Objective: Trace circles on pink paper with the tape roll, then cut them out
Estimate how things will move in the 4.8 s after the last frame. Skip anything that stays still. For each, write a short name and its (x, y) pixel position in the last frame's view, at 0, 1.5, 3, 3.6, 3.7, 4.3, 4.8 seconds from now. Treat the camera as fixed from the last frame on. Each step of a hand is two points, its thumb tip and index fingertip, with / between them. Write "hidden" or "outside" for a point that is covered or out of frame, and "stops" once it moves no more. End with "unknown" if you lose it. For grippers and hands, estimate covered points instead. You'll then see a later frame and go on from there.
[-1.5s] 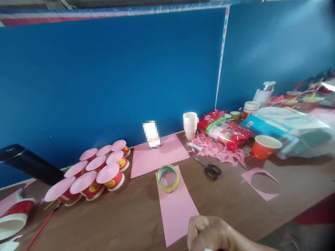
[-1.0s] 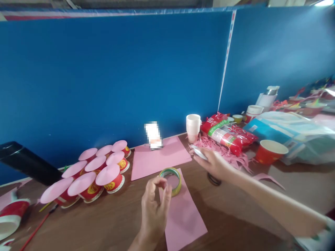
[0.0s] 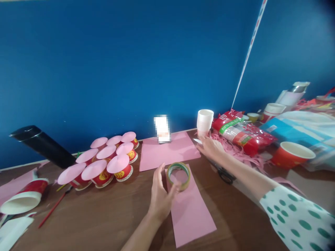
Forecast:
yellow-green tape roll: (178, 176) (179, 176) (180, 175) (177, 185) stops
white marker pen: (198, 142) (197, 157) (193, 153) (150, 176) (151, 176) (152, 179) (152, 180)
left hand: (175, 181)/(163, 164) (171, 176)/(162, 163) (181, 188)/(184, 185) (180, 188)/(183, 183) (181, 187)/(183, 184) (181, 189)/(184, 186) (181, 189)/(184, 182)
right hand: (197, 145)/(199, 140) (197, 160)/(191, 159) (194, 151)/(187, 147) (152, 185)/(158, 184) (153, 185)/(159, 184) (155, 187)/(161, 183) (157, 188)/(162, 184)

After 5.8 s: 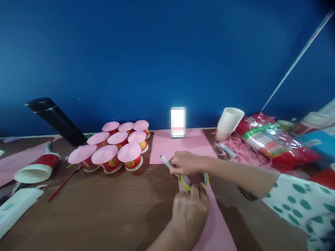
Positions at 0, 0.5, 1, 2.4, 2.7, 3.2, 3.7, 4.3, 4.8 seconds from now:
yellow-green tape roll: (193, 179) (194, 178) (195, 177) (196, 177) (197, 178) (197, 178) (196, 179) (197, 179) (204, 183)
white marker pen: (168, 164) (173, 155) (182, 150) (225, 174) (227, 181) (229, 191) (229, 194) (240, 182) (243, 183)
left hand: (196, 194)/(200, 184) (199, 192)/(200, 189) (194, 193)/(201, 188) (198, 193)/(201, 186) (196, 193)/(201, 185) (197, 193)/(202, 184) (197, 193)/(202, 183) (196, 193)/(201, 185) (202, 189)/(200, 175)
right hand: (172, 173)/(177, 173) (175, 165)/(181, 166) (182, 160)/(184, 162) (219, 176)/(214, 176) (221, 183)/(215, 181) (222, 193)/(215, 188) (221, 196)/(215, 192) (235, 179)/(228, 174) (236, 180)/(230, 176)

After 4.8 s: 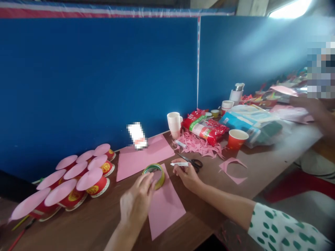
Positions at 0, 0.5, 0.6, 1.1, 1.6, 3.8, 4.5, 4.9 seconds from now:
white marker pen: (180, 165) (180, 165) (179, 165) (179, 166) (153, 221) (167, 200) (170, 188) (173, 183)
left hand: (151, 181)/(151, 172) (148, 187)/(161, 164) (149, 187)/(163, 164) (150, 184)/(163, 170) (149, 187)/(163, 170) (149, 184)/(163, 169) stops
right hand: (175, 164)/(173, 163) (174, 164)/(172, 164) (174, 165)/(172, 164) (175, 165)/(172, 165) (151, 224)/(147, 215) (168, 200)/(158, 197) (169, 191)/(164, 190) (170, 184)/(167, 184)

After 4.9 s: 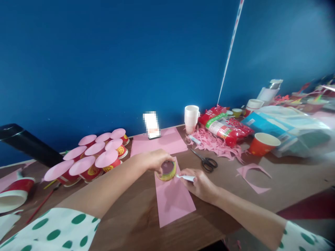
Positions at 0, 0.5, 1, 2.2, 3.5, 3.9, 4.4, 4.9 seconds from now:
yellow-green tape roll: (166, 169) (167, 169) (156, 172) (172, 199) stops
white marker pen: (186, 178) (195, 160) (197, 159) (195, 160) (196, 163) (186, 188) (185, 190) (185, 192)
left hand: (161, 174)/(176, 163) (162, 176)/(177, 161) (153, 183)/(162, 155) (172, 216)/(162, 173) (160, 236)/(159, 222) (165, 242)/(165, 226) stops
right hand: (183, 178)/(180, 177) (191, 158)/(189, 160) (193, 158)/(191, 159) (191, 159)/(190, 160) (191, 164)/(187, 161) (182, 212)/(177, 196) (183, 218)/(179, 200) (184, 221)/(178, 201)

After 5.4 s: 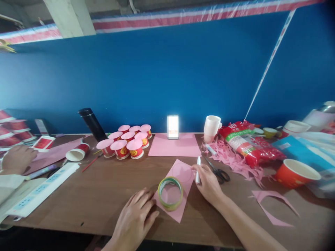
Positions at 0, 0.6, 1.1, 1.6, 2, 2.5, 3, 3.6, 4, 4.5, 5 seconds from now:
yellow-green tape roll: (170, 193) (158, 187) stops
white marker pen: (198, 170) (198, 172) (197, 172) (198, 172) (198, 172) (198, 171) (198, 171) (198, 172) (198, 172) (203, 168) (190, 208)
left hand: (154, 212)/(157, 202) (139, 193)/(144, 182) (154, 209)/(142, 180) (158, 203)/(149, 182) (155, 201)/(149, 181) (154, 201)/(148, 180) (154, 201)/(148, 179) (154, 201)/(149, 179) (156, 203)/(144, 178) (149, 222)/(153, 209) (155, 231)/(160, 211)
right hand: (198, 175)/(191, 169) (197, 177)/(190, 172) (193, 176)/(190, 173) (199, 180)/(192, 173) (200, 181)/(192, 173) (199, 180)/(192, 174) (198, 178)/(192, 174) (197, 178)/(192, 174) (198, 179)/(191, 174) (198, 168)/(196, 167) (193, 218)/(181, 209)

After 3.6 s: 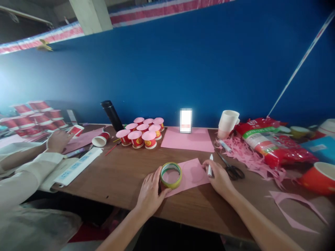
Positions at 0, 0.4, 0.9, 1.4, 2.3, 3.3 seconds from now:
white marker pen: (210, 165) (211, 165) (216, 162) (201, 197) stops
left hand: (167, 187)/(163, 167) (169, 189)/(159, 165) (163, 203)/(167, 193) (167, 211)/(172, 195) (178, 217)/(181, 198) (174, 217)/(178, 198)
right hand: (209, 171)/(204, 167) (210, 172)/(203, 167) (211, 161)/(209, 160) (204, 205)/(193, 196) (208, 211)/(193, 196) (210, 213)/(194, 197)

